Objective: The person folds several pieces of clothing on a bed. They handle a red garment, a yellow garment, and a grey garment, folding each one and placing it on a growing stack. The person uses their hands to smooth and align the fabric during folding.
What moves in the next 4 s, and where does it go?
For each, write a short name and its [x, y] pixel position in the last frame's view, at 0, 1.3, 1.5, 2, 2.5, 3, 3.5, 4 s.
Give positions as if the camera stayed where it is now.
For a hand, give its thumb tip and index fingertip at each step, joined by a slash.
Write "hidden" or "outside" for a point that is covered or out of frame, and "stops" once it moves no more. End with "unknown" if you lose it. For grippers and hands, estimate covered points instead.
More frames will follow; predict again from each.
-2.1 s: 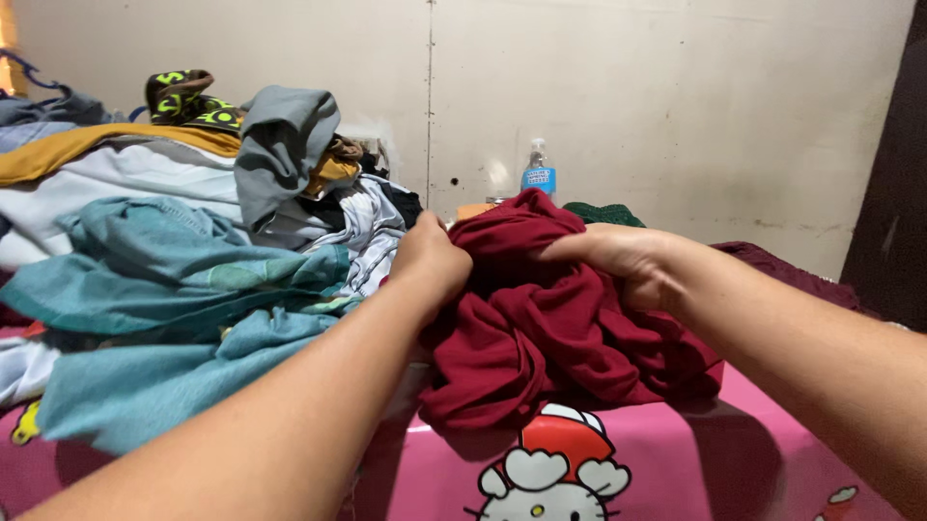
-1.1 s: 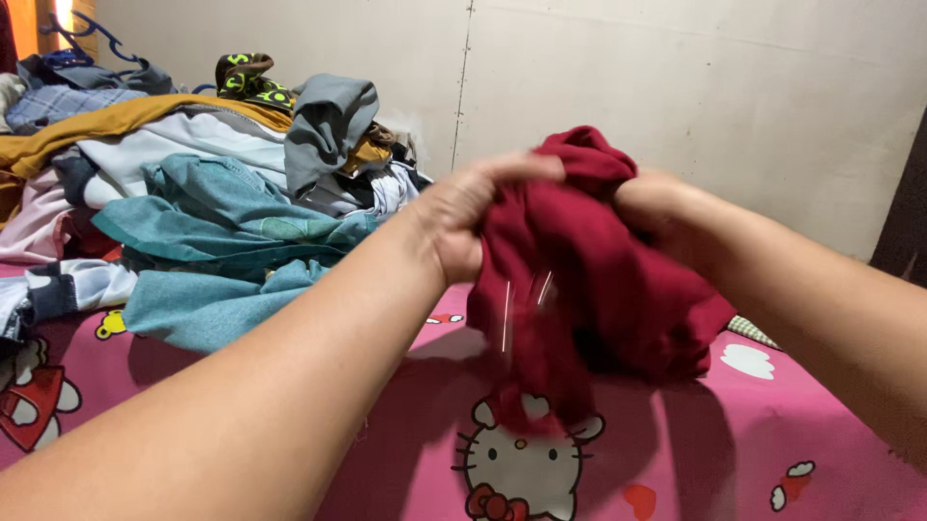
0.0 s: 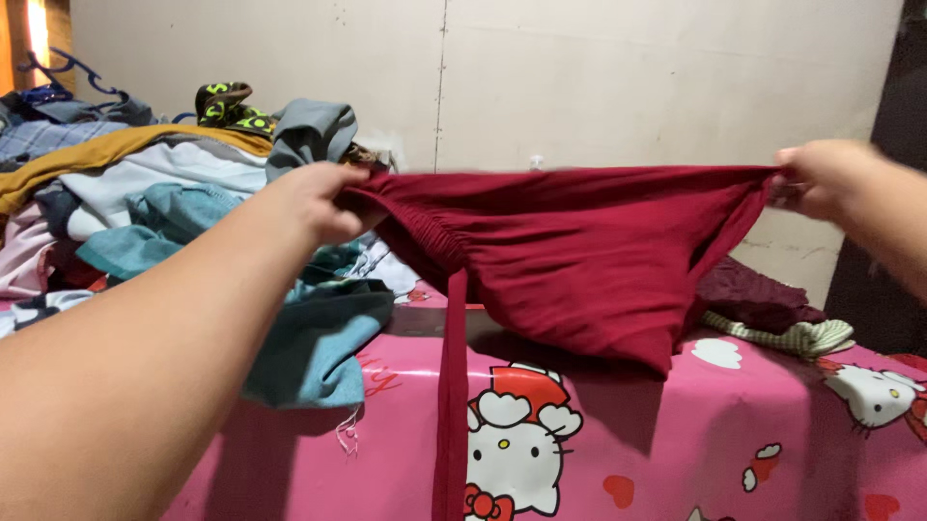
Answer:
dark red drawstring pants: [579, 253] [537, 301] [537, 334] [511, 300] [553, 373] [559, 390] [576, 394] [577, 385]
left hand: [367, 170]/[377, 172] [472, 183]/[440, 201] [479, 262]/[435, 292] [403, 196]/[411, 208] [433, 265]/[443, 285] [534, 299]/[527, 293] [535, 275]/[555, 291] [528, 242]/[573, 285]
right hand: [768, 156]/[771, 158] [602, 141]/[554, 145] [597, 259]/[580, 247] [721, 242]/[725, 246] [679, 292]/[665, 286] [575, 281]/[565, 268] [637, 351]/[638, 354] [593, 377]/[626, 296]

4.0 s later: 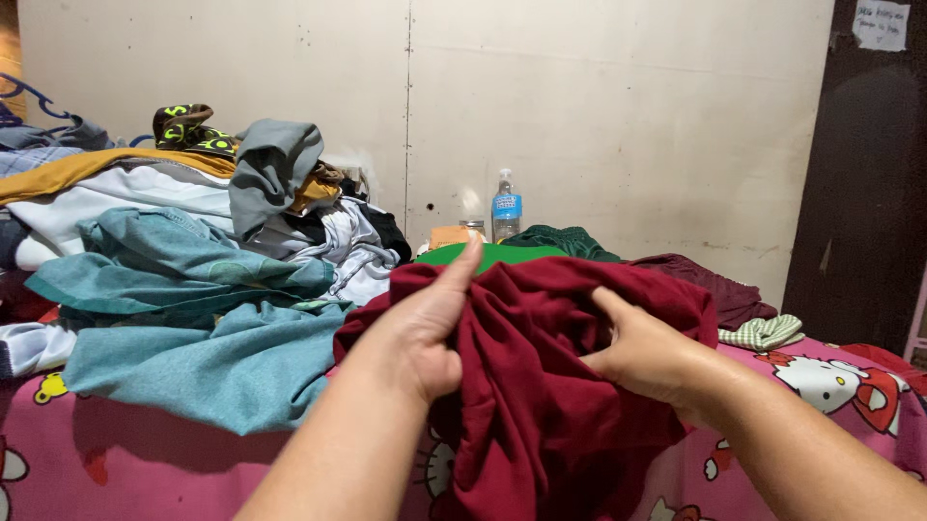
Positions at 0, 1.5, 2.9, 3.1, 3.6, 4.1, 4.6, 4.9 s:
dark red drawstring pants: [543, 376] [516, 369] [523, 356] [492, 356] [491, 355] [468, 383] [558, 378] [555, 337]
left hand: [491, 245]/[534, 283] [464, 246]/[504, 265] [462, 267]/[482, 262] [428, 262]/[452, 255] [434, 244]/[464, 240] [261, 242]/[281, 261] [465, 106]/[494, 173] [442, 159]/[429, 170]
right hand: [558, 368]/[586, 292] [651, 186]/[640, 199] [525, 256]/[502, 277] [586, 218]/[580, 232] [482, 253]/[443, 289] [789, 199]/[788, 200] [469, 223]/[448, 214] [536, 311]/[545, 279]

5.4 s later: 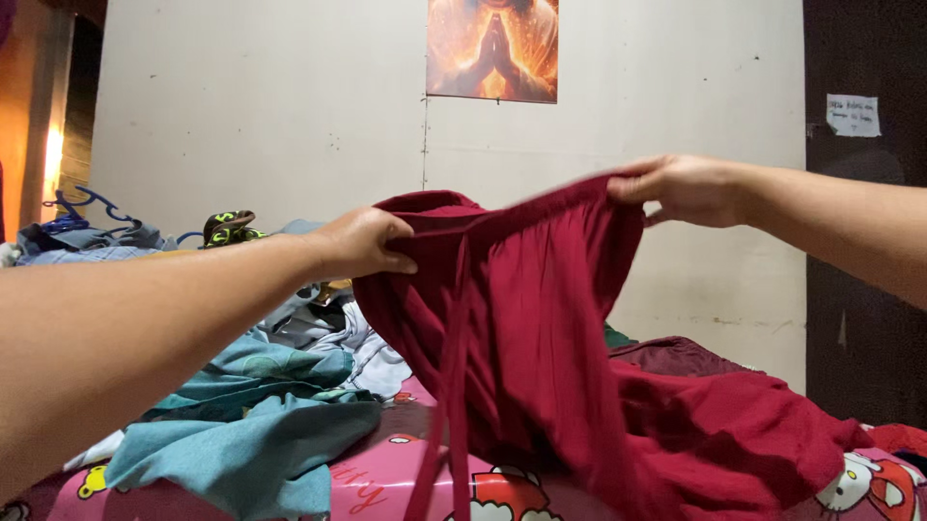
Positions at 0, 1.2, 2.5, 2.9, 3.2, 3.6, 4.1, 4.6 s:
dark red drawstring pants: [565, 362] [494, 483] [503, 398] [523, 375] [529, 368] [532, 385] [522, 405] [532, 400]
left hand: [416, 270]/[414, 243] [460, 433]/[491, 440] [489, 151]/[499, 177] [497, 213]/[487, 183] [482, 206]/[492, 214] [497, 241]/[506, 253] [476, 300]/[502, 288] [472, 232]/[470, 249]
right hand: [612, 183]/[595, 190] [577, 440]/[549, 446] [508, 186]/[505, 196] [521, 174]/[511, 183] [539, 179]/[524, 164] [550, 226]/[533, 205] [536, 253]/[518, 232] [559, 238]/[550, 216]

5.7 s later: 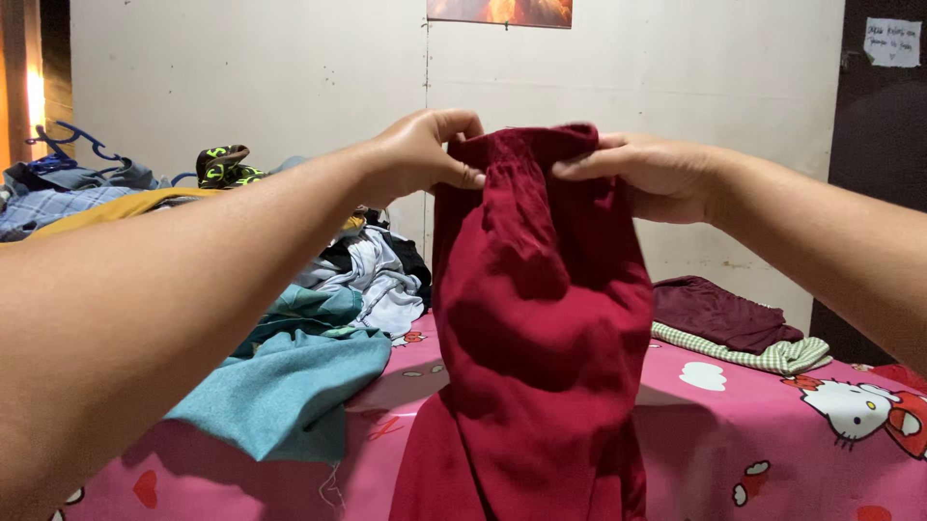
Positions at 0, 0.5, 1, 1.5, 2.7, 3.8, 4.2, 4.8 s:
dark red drawstring pants: [536, 340] [532, 348] [535, 354] [547, 323] [530, 321] [523, 289] [567, 333] [550, 355]
left hand: [485, 185]/[485, 159] [472, 194]/[467, 158] [461, 205]/[453, 182] [470, 141]/[465, 120] [590, 194]/[536, 128] [324, 312]/[353, 256] [282, 299]/[292, 267] [274, 244]/[273, 258]
right hand: [560, 167]/[541, 167] [535, 175]/[528, 191] [549, 213]/[564, 222] [585, 133]/[575, 124] [592, 76]/[588, 81] [769, 283]/[757, 260] [822, 335]/[824, 320] [679, 302]/[680, 299]

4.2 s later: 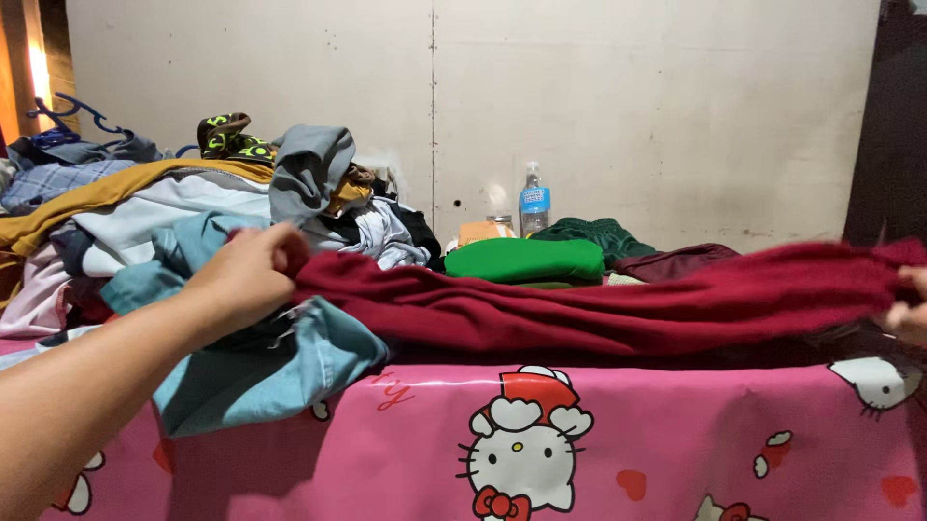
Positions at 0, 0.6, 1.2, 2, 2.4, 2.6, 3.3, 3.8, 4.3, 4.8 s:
dark red drawstring pants: [579, 311] [562, 333] [563, 332] [562, 356] [570, 368] [594, 354] [617, 361] [615, 362] [577, 415] [614, 407]
teal denim garment: [239, 340] [239, 340] [239, 340] [239, 340] [239, 340] [252, 289] [177, 278] [185, 299] stops
left hand: [289, 280]/[299, 247] [280, 224]/[280, 238] [243, 250]/[240, 247] [389, 242]/[373, 253] [403, 297]/[391, 283] [368, 248]/[365, 253] [257, 293]/[261, 291] [436, 318]/[433, 307] [420, 312]/[400, 320] [555, 308]/[546, 311]
right hand: [844, 311]/[847, 296] [697, 279]/[698, 275] [668, 308]/[673, 321] [511, 284]/[515, 292] [582, 313]/[584, 304] [630, 305]/[638, 295] [623, 308]/[625, 289] [623, 310]/[626, 304] [605, 291]/[599, 293] [614, 220]/[615, 216]

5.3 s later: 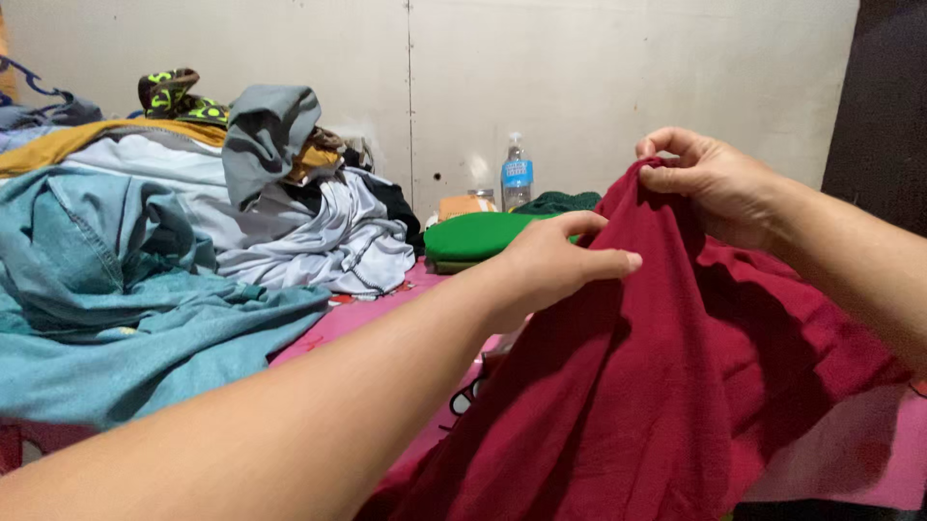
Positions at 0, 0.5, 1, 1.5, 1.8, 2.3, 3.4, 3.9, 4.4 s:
dark red drawstring pants: [659, 362] [646, 326] [573, 306] [578, 331] [549, 328] [556, 309] [542, 324] [541, 312] [521, 312]
left hand: [630, 267]/[615, 243] [503, 328]/[482, 324] [378, 226]/[386, 220] [338, 241]/[316, 224] [304, 286]/[277, 268] [321, 225]/[329, 207] [307, 309]/[267, 307] [379, 262]/[365, 270] [356, 243]/[359, 255]
right hand: [641, 169]/[646, 161] [695, 82]/[705, 75] [748, 91]/[755, 84] [636, 202]/[647, 194] [457, 264]/[454, 243] [502, 200]/[492, 189] [505, 272]/[506, 292] [470, 260]/[464, 265] [467, 267]/[462, 251]

